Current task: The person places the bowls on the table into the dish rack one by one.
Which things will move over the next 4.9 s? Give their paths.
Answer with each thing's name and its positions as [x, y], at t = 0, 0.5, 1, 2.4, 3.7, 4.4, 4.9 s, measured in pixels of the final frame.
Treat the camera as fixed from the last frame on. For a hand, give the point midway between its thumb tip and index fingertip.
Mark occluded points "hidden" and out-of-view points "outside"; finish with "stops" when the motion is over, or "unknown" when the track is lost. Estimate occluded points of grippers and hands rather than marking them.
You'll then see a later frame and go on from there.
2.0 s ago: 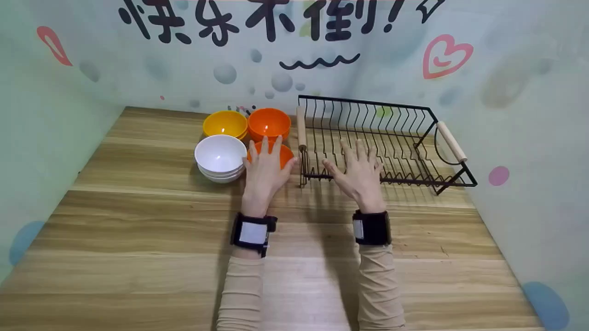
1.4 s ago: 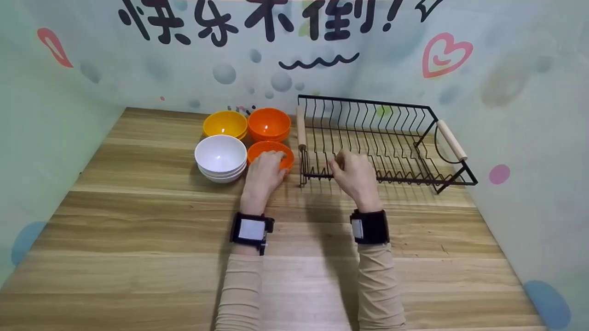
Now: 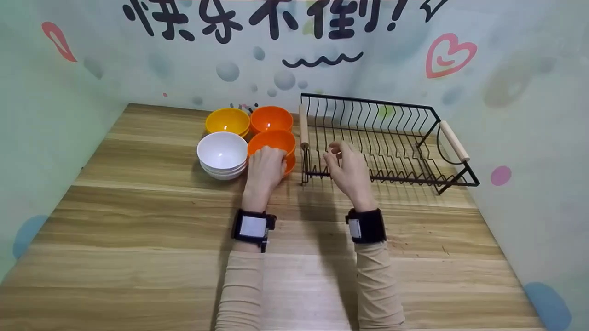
orange bowl: [271, 144] [286, 127] [314, 126] [342, 123] [321, 127] [320, 121] [317, 121]
left hand: [282, 154] [297, 143] [317, 146] [307, 151] [307, 157] [312, 151] [312, 151]
right hand: [325, 144] [327, 132] [333, 125] [349, 118] [316, 111] [314, 106] [311, 107]

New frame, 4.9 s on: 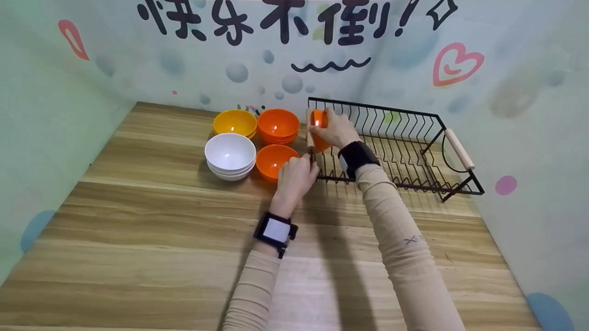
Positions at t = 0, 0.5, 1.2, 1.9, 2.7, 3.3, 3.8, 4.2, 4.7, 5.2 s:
orange bowl: [320, 130] [321, 131] [321, 130] [317, 139] [321, 145] [323, 148] [317, 147] stops
left hand: [311, 159] [312, 159] [309, 160] [309, 160] [311, 161] [310, 159] [283, 167] [281, 171] [281, 168] [285, 162]
right hand: [315, 114] [317, 112] [321, 112] [317, 120] [318, 116] [321, 120] [322, 119] [325, 139] [319, 149] [319, 148]

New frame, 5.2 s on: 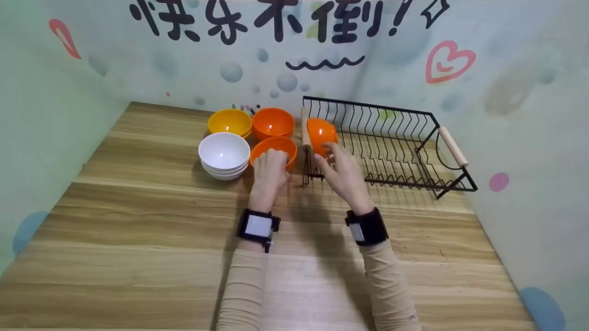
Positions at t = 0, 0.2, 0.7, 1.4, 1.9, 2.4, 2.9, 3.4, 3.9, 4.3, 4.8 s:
orange bowl: [273, 150] [272, 145] [295, 130] [319, 127] [334, 123] [359, 118] [360, 112] [346, 122] [336, 131] [334, 134] [334, 136]
left hand: [283, 160] [284, 155] [297, 149] [316, 149] [312, 136] [309, 153] stops
right hand: [318, 144] [319, 142] [324, 133] [339, 123] [351, 122] [374, 115] [363, 99] [344, 106] [332, 116] stops

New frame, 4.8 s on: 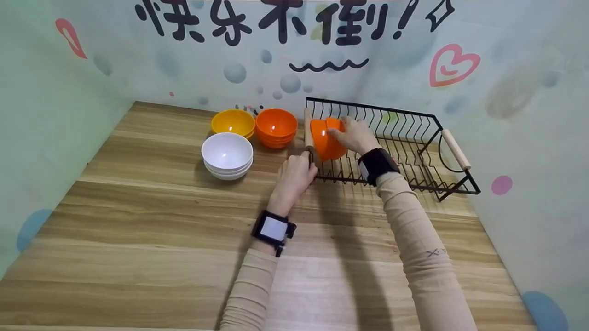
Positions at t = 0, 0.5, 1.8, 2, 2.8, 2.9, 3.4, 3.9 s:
orange bowl: [276, 123] [276, 123] [276, 123] [276, 123] [276, 121] [277, 121] [277, 121] [279, 111]
left hand: [310, 156] [310, 156] [307, 144] [300, 133] [282, 129] [283, 131] [284, 130] [285, 122]
right hand: [334, 120] [336, 117] [340, 146] [340, 151] [344, 151] [344, 151] [344, 150] [347, 142]

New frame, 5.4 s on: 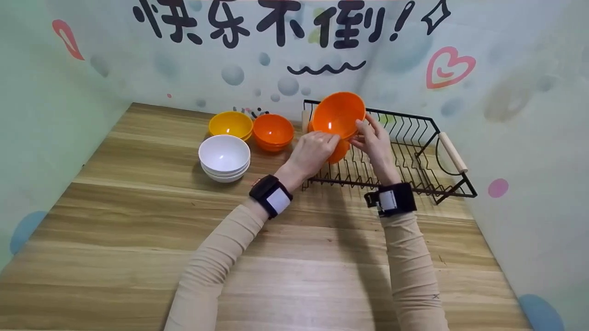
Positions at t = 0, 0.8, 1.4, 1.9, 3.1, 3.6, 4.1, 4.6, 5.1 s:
orange bowl: [339, 116] [358, 116] [371, 119] [365, 127] [354, 137] [348, 141] [345, 144] stops
left hand: [331, 135] [310, 142] [307, 153] stops
right hand: [359, 109] [374, 105] [381, 105] [368, 112] [353, 119] [345, 122] [341, 125] [344, 125] [346, 124]

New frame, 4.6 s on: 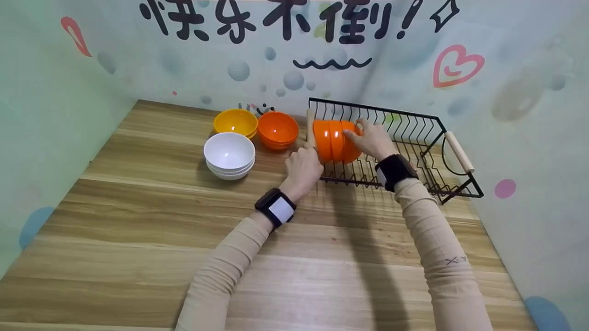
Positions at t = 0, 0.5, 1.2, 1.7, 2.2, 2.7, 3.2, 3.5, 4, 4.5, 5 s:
orange bowl: [278, 127] [278, 127] [278, 127] [278, 127] [278, 127] [278, 125] [278, 126] [278, 127] [279, 118] [295, 103] [326, 107]
left hand: [311, 151] [310, 150] [310, 150] [310, 146] [297, 135] [285, 135] [285, 133] [284, 135] [284, 129] [293, 119] [316, 123]
right hand: [350, 120] [352, 119] [353, 122] [357, 133] [353, 138] [354, 139] [353, 139] [352, 140] [351, 140] [357, 133] [362, 116]

